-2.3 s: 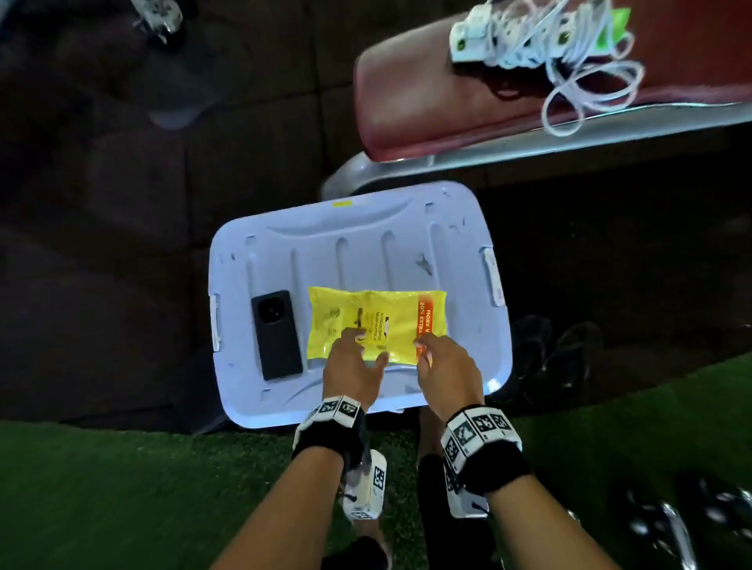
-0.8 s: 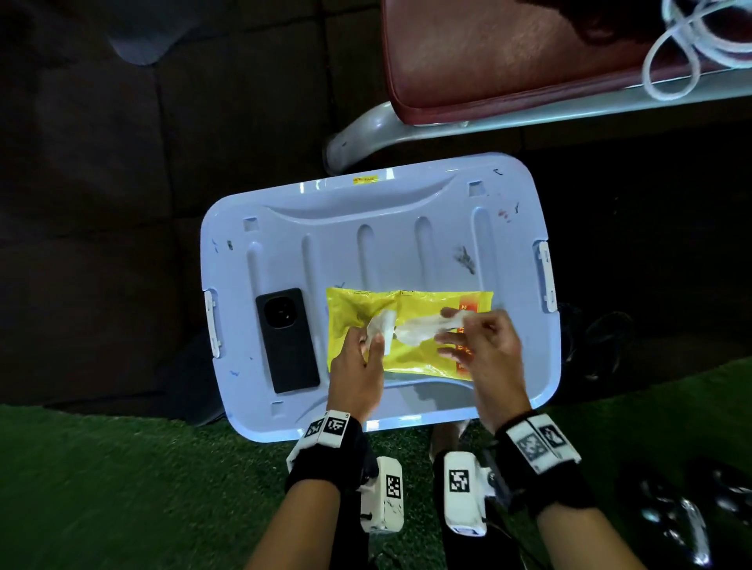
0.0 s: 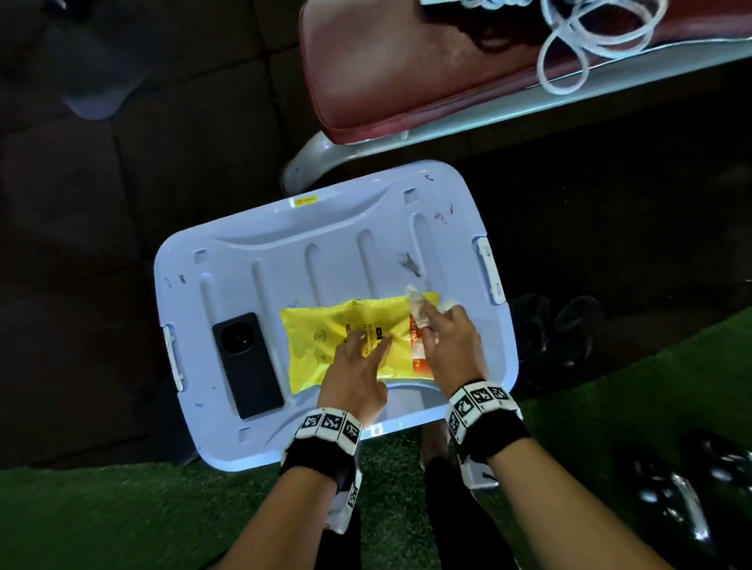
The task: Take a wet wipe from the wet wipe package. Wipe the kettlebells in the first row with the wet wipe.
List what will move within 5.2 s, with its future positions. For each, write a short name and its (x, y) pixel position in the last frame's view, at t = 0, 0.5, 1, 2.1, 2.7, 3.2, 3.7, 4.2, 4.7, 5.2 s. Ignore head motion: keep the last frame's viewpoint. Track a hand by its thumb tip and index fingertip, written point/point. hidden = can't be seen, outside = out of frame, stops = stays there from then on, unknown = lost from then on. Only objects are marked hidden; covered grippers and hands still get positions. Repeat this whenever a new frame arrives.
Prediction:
white wet wipe: (417, 303) (428, 336) (598, 554) (604, 551) (603, 546) (605, 558) (585, 546) (568, 554) (578, 559) (592, 532)
small black kettlebell with chrome handle: hidden (600, 547) hidden (577, 508) (578, 509) (577, 513) (578, 518) (581, 544) (581, 544) (573, 510)
yellow wet wipe package: (361, 341) (360, 344) (378, 378) hidden hidden hidden hidden hidden hidden hidden
left hand: (382, 376)/(389, 329) (390, 384)/(387, 337) (504, 508)/(516, 494) (561, 520)/(575, 496) (561, 518)/(579, 498) (562, 518)/(579, 496) (562, 522)/(576, 490) (565, 521)/(564, 510) (576, 555)/(591, 547) (591, 526)/(610, 530)
right hand: (425, 331)/(425, 301) (444, 346)/(430, 327) (605, 564)/(602, 543) (595, 555)/(601, 554) (598, 552)/(595, 548) (596, 560)/(601, 564) (583, 548)/(595, 544) (561, 559)/(569, 551) (578, 565)/outside (571, 523)/(578, 517)

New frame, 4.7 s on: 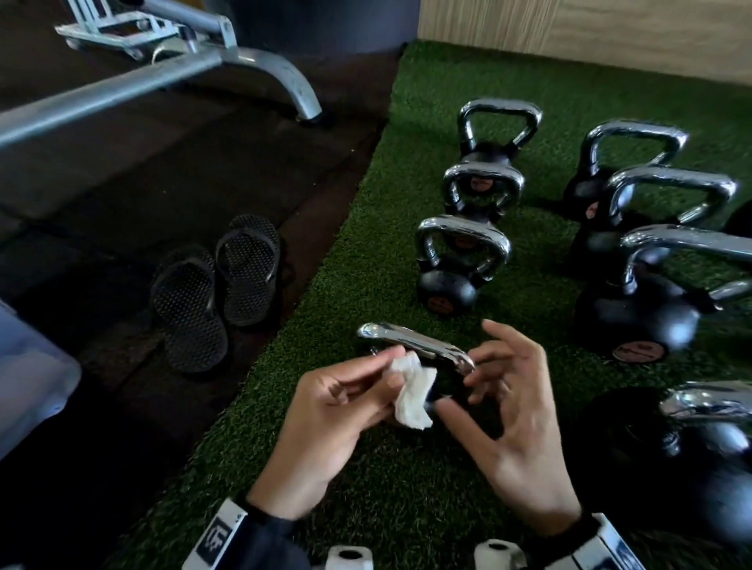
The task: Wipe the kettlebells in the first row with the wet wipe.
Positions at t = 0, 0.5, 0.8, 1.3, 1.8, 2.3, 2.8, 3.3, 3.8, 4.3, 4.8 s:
white wet wipe: (412, 390) (400, 341) (385, 333) (358, 359) (400, 328) (413, 307) (421, 306) (412, 369) (402, 424) (389, 359) (422, 348)
small black kettlebell with chrome handle: (409, 370) (419, 382) (416, 379) (413, 375) (416, 372) (420, 372) (421, 370) (426, 370) (419, 373) (425, 376) (425, 376)
left hand: (397, 385)/(401, 349) (390, 336)/(398, 306) (370, 329)/(376, 304) (351, 357)/(357, 336) (398, 334)/(400, 324) (411, 324)/(420, 322) (419, 316)/(428, 298) (411, 372)/(413, 356) (399, 424)/(411, 408) (379, 370)/(383, 350) (394, 377)/(408, 318)
right hand: (442, 408)/(486, 334) (426, 395)/(438, 384) (425, 398)/(438, 388) (426, 396)/(437, 384) (447, 431)/(435, 410) (422, 383)/(426, 356) (424, 384)/(434, 357) (424, 385)/(431, 359) (424, 387)/(434, 359) (454, 355)/(456, 337) (428, 366)/(431, 343)

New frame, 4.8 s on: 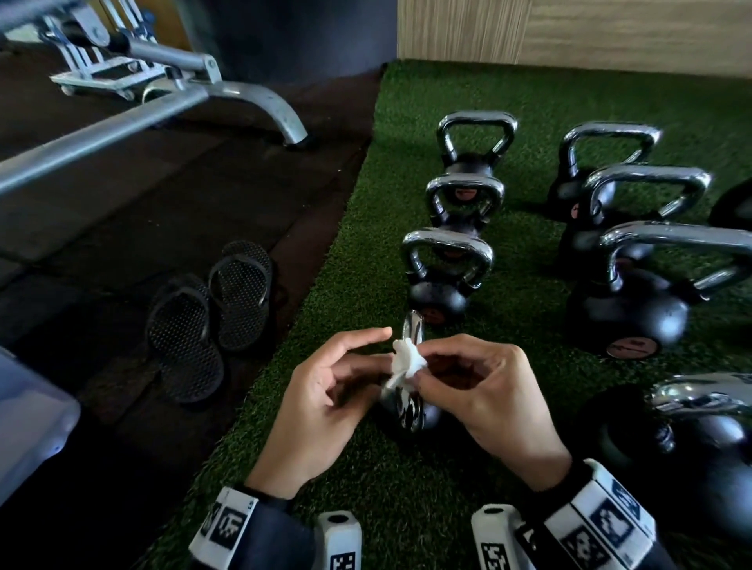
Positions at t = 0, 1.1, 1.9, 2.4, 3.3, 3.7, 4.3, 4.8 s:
white wet wipe: (405, 362) (423, 320) (408, 410) (411, 416) (424, 358) (425, 352) (434, 344) (431, 351)
small black kettlebell with chrome handle: (411, 390) (410, 382) (404, 370) (404, 377) (409, 384) (409, 385) (415, 383) (406, 387)
left hand: (382, 393)/(389, 333) (427, 443)/(416, 351) (417, 434)/(410, 379) (418, 444)/(419, 373) (412, 447)/(425, 362) (409, 448)/(422, 359) (410, 448)/(420, 352) (424, 453)/(404, 347)
right hand: (412, 380)/(414, 357) (430, 330)/(427, 314) (411, 416)/(418, 404) (420, 408)/(407, 408) (413, 376)/(417, 364) (415, 366)/(427, 349) (426, 354)/(430, 349) (428, 356)/(417, 303)

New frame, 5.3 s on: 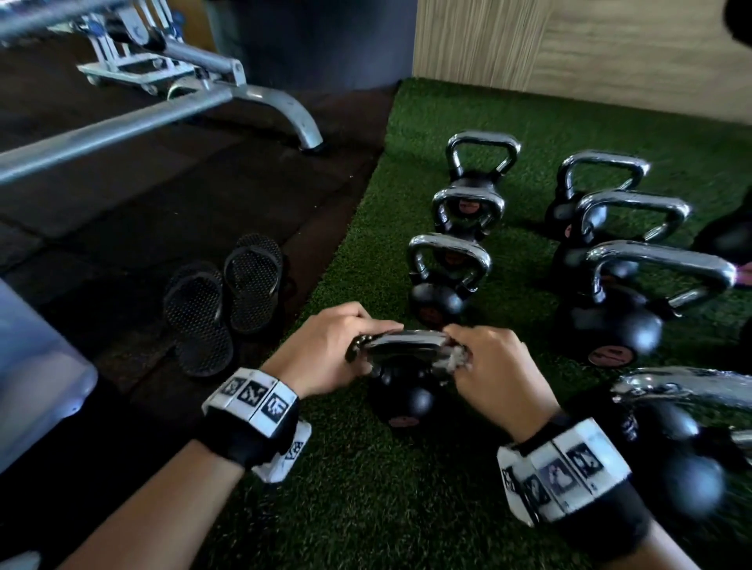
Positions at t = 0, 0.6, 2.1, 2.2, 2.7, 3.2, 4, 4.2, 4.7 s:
white wet wipe: (454, 358) (458, 372) (453, 233) (456, 236) (491, 253) (489, 285) (464, 225) (464, 222) (462, 240)
small black kettlebell with chrome handle: (405, 378) (410, 378) (420, 358) (420, 358) (420, 358) (420, 358) hidden hidden hidden
small black kettlebell with chrome handle: (444, 281) (444, 281) (436, 268) (438, 270) (443, 273) (443, 279) (451, 237) (451, 237) (457, 282)
left hand: (374, 369)/(403, 322) (374, 358)/(410, 319) (434, 294)/(439, 281) (434, 295)/(439, 282) (436, 295)/(441, 278) (436, 296)/(440, 276) (448, 218)/(465, 222) (457, 219)/(470, 212) (454, 244)/(469, 230)
right hand: (454, 359)/(439, 334) (465, 383)/(457, 375) (459, 234)/(458, 239) (464, 238)/(460, 242) (495, 255)/(485, 249) (485, 279)/(485, 278) (468, 230)/(483, 215) (465, 218)/(492, 211) (451, 286)/(465, 284)

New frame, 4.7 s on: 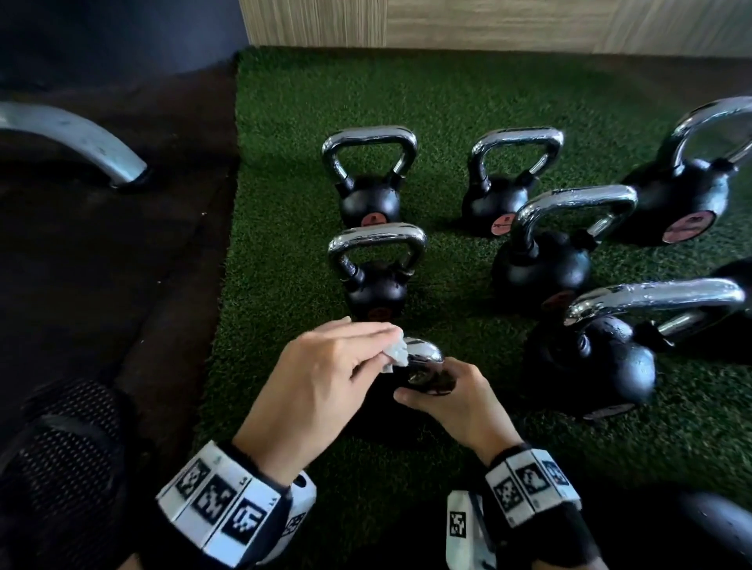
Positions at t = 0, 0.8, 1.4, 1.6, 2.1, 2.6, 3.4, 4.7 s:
white wet wipe: (396, 351) (313, 367) (328, 369) (350, 341) (385, 324) (387, 314) (354, 412) (381, 325)
small black kettlebell with chrome handle: (399, 382) (379, 382) (382, 380) (385, 376) (388, 373) (386, 374) (385, 375) (385, 388)
left hand: (386, 361)/(401, 331) (308, 383)/(311, 353) (328, 378)/(326, 357) (349, 344)/(347, 329) (384, 337)/(392, 319) (380, 330)/(389, 300) (355, 424)/(362, 397) (353, 370)/(368, 291)
right hand: (395, 400)/(409, 374) (398, 396)/(417, 381) (406, 414)/(422, 396) (414, 434)/(420, 424) (383, 392)/(398, 346) (380, 392)/(403, 348) (381, 392)/(401, 351) (389, 330)/(387, 309)

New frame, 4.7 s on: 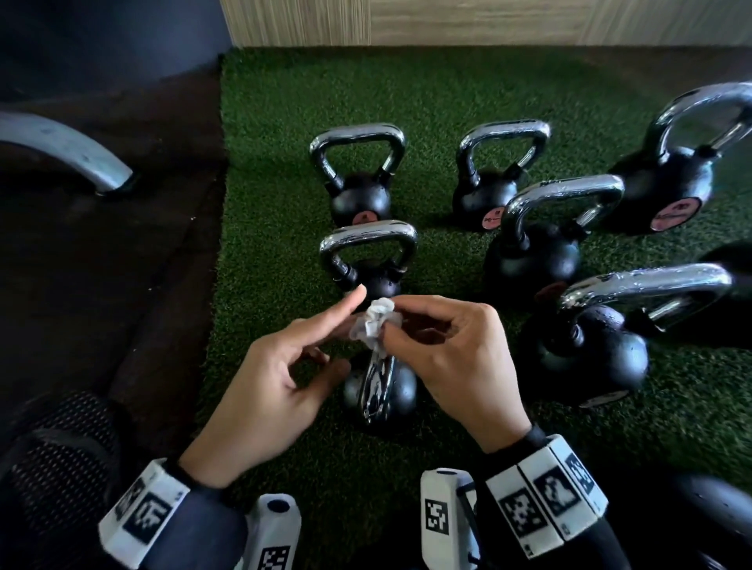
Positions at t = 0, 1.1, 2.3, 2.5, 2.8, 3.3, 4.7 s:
white wet wipe: (374, 323) (399, 320) (373, 396) (382, 404) (378, 408) (380, 375) (407, 333)
small black kettlebell with chrome handle: (381, 385) (382, 369) (369, 355) (379, 366) (377, 368) (382, 369) (383, 373)
left hand: (348, 369)/(360, 289) (393, 436)/(388, 338) (376, 434)/(386, 402) (374, 437)/(392, 353) (374, 439)/(390, 343) (377, 445)/(394, 368) (378, 446)/(383, 344)
right hand: (382, 327)/(379, 307) (412, 321)/(404, 302) (376, 390)/(373, 386) (388, 392)/(374, 387) (385, 396)/(364, 393) (380, 377)/(376, 372) (397, 335)/(407, 345)

